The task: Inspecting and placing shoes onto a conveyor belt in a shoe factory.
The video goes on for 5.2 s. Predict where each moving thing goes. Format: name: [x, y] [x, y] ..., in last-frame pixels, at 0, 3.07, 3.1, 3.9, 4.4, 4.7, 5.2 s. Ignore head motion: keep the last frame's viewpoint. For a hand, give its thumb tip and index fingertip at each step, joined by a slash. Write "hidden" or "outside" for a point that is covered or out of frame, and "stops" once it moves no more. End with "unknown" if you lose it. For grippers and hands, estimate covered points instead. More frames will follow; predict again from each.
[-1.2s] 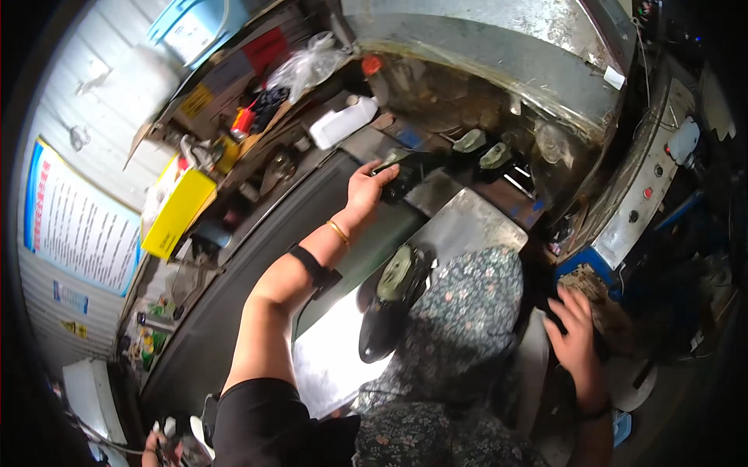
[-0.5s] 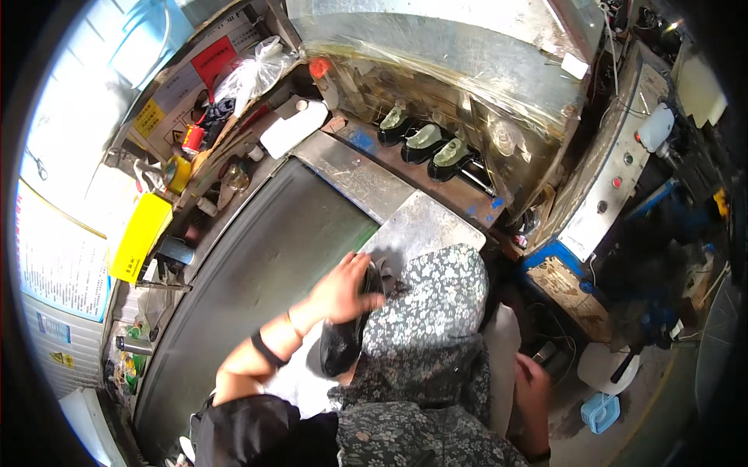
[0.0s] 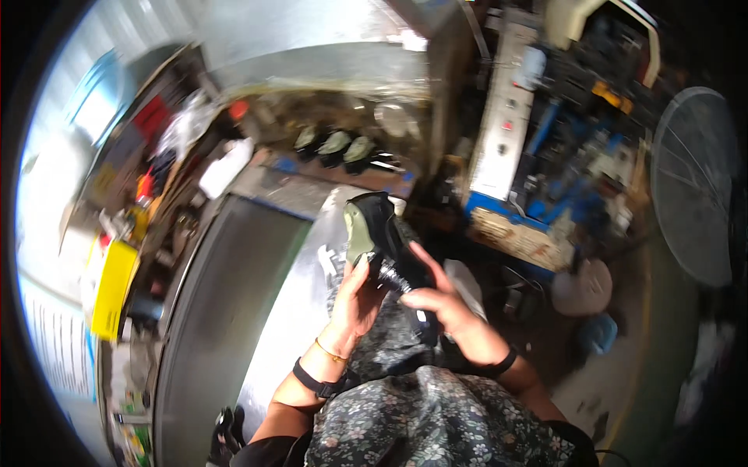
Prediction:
black shoe on green last: [383, 243] [547, 174] stops
black shoe on green last: hidden [409, 327] [410, 326] [405, 330] [395, 316] [382, 319] [401, 317]
left hand: [363, 261]/[371, 244] [407, 264]/[422, 266] [407, 265]/[423, 264] [401, 282]/[394, 266] [368, 274]/[382, 282] [370, 302]/[361, 294] [392, 241]/[391, 253]
right hand: [409, 298]/[411, 249] [402, 283]/[404, 265] [402, 280]/[403, 262] [408, 300]/[422, 305] [403, 294]/[409, 284] [392, 308]/[406, 286] [409, 238]/[403, 252]

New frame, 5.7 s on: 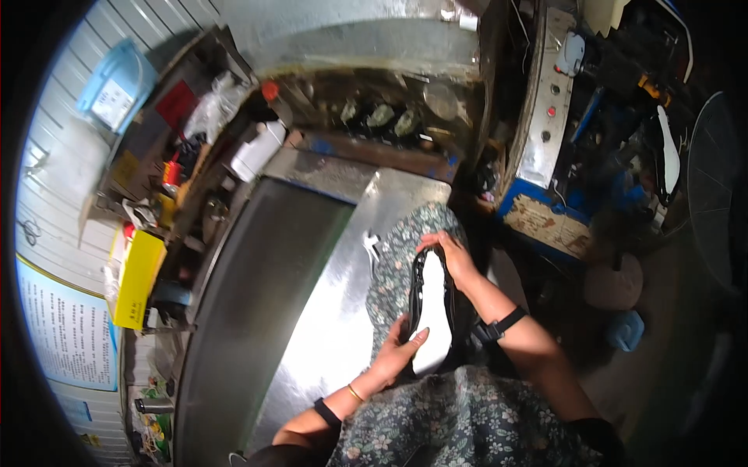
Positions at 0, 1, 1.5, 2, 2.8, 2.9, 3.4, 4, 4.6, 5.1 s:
black shoe on green last: [665, 149] [656, 133] [476, 239] [453, 343] [417, 147] stops
black shoe on green last: [431, 309] [322, 300] [324, 306] [324, 306] [324, 308] [358, 292] [657, 150] [665, 130] [659, 136] hidden
left hand: [424, 332]/[404, 312] [372, 351]/[356, 327] [406, 253]/[397, 228] [426, 333]/[419, 315] [319, 294]/[305, 278] [343, 280]/[337, 259] [427, 329]/[422, 306] [423, 332]/[421, 317] [428, 334]/[428, 319] [327, 358]/[314, 348]
right hand: [439, 231]/[421, 238] [643, 164]/[662, 142] [498, 297]/[533, 238] [471, 350]/[455, 323] [390, 279]/[387, 256] [387, 309]/[385, 270] [658, 189]/[674, 153] [665, 161]/[666, 131] [643, 163]/[654, 136] unknown

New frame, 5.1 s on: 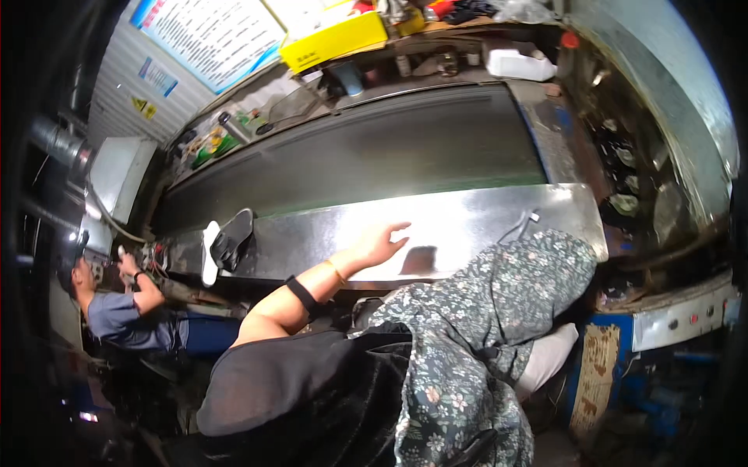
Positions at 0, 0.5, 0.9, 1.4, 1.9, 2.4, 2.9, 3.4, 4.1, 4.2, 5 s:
black shoe on green last: hidden [248, 147] [248, 147] [248, 147] [277, 137] [391, 187] [510, 321] [515, 304] [530, 305] [531, 308] [509, 293]
left hand: [406, 242]/[406, 225] [313, 222]/[301, 203] [272, 196]/[259, 204] [292, 187]/[271, 176] [315, 170]/[298, 170] [376, 240]/[414, 239] [563, 280]/[557, 302] [550, 284]/[562, 271] [546, 296]/[556, 278] [550, 293]/[558, 277] [502, 275]/[499, 259]

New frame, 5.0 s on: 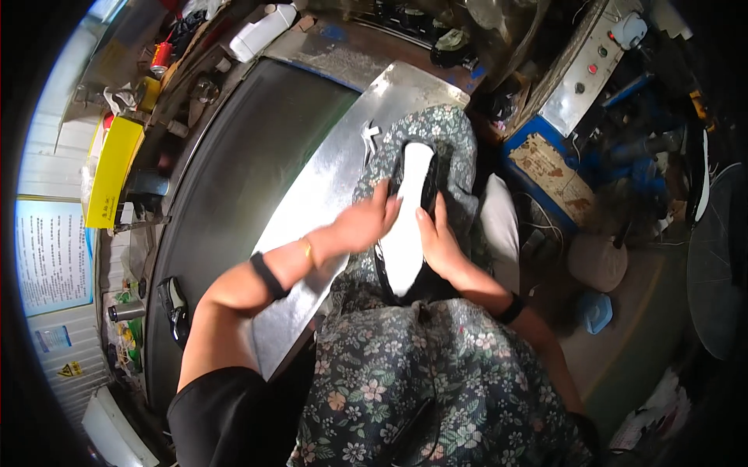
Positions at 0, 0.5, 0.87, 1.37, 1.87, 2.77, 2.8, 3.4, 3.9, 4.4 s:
black shoe on green last: [699, 175] [699, 175] [699, 175] [699, 175] [700, 158] [452, 222] [450, 223] [400, 250] [388, 42] [406, 37]
black shoe on green last: [407, 222] [399, 214] [399, 220] [358, 195] [345, 180] [335, 179] [335, 179] [335, 179] [335, 179] [340, 190]
left hand: [398, 200]/[384, 189] [388, 127]/[416, 158] [399, 173]/[388, 179] [348, 213]/[354, 199] [351, 250]/[348, 221] [438, 148]/[451, 156] [436, 148]/[450, 155] [370, 206]/[386, 223] [389, 54]/[384, 32] [365, 143]/[347, 108]
right hand: [418, 211]/[436, 196] [452, 128]/[441, 141] [412, 131]/[408, 136] [499, 118]/[495, 114] [684, 185]/[707, 174] [452, 167]/[444, 148] [447, 173]/[441, 150] [428, 233]/[426, 197] [539, 245]/[537, 239] [532, 245]/[531, 239]

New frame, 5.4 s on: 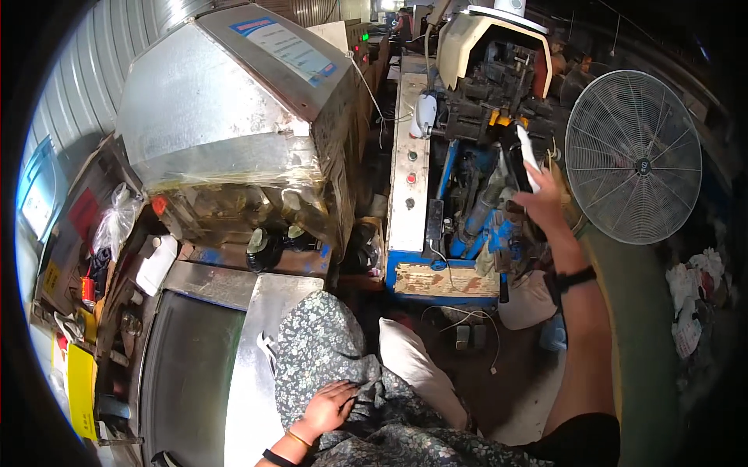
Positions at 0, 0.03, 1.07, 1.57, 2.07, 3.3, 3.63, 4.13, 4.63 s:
black shoe on green last: [524, 158] [527, 156] [522, 166] [520, 166] [523, 173] [517, 139] [510, 144] stops
right hand: [520, 197]/[527, 163] [522, 192]/[528, 159] [504, 200]/[511, 169] [500, 185]/[509, 157] [502, 198]/[509, 168] [500, 152]/[507, 127] [453, 197]/[451, 194] [436, 236]/[435, 234] [449, 230]/[448, 231]

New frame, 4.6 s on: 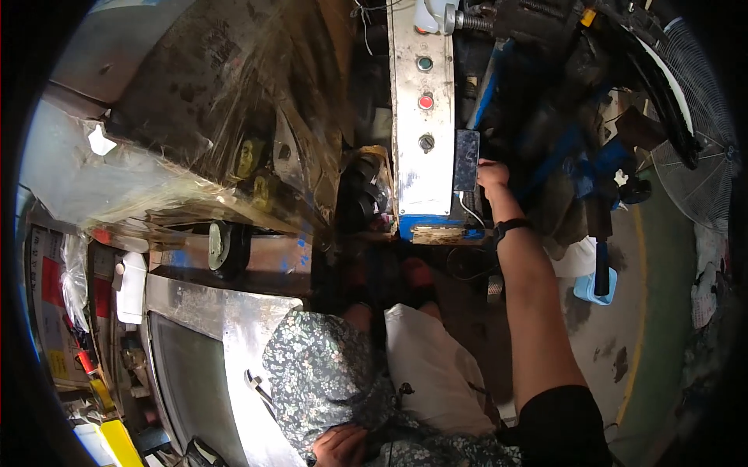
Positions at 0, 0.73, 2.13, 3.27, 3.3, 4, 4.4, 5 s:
black shoe on green last: [660, 93] [660, 93] outside [193, 255] stops
black shoe on green last: [203, 454] [203, 454] [203, 454] [198, 446] [198, 445] [317, 455] [353, 454] [351, 438]
left hand: [358, 441]/[361, 432] [361, 434]/[362, 430] [259, 461]/[285, 432] [216, 461]/outside [220, 460]/[212, 466] [265, 443]/[309, 429] [292, 398]/[318, 392] [312, 420]/[302, 398]
right hand: [470, 164]/[469, 166] [429, 208]/[435, 186] [363, 439]/[318, 450] [430, 385]/[423, 376] [423, 386]/[416, 378] [268, 457]/[260, 443] [304, 435]/[299, 430] [355, 416]/[344, 411]

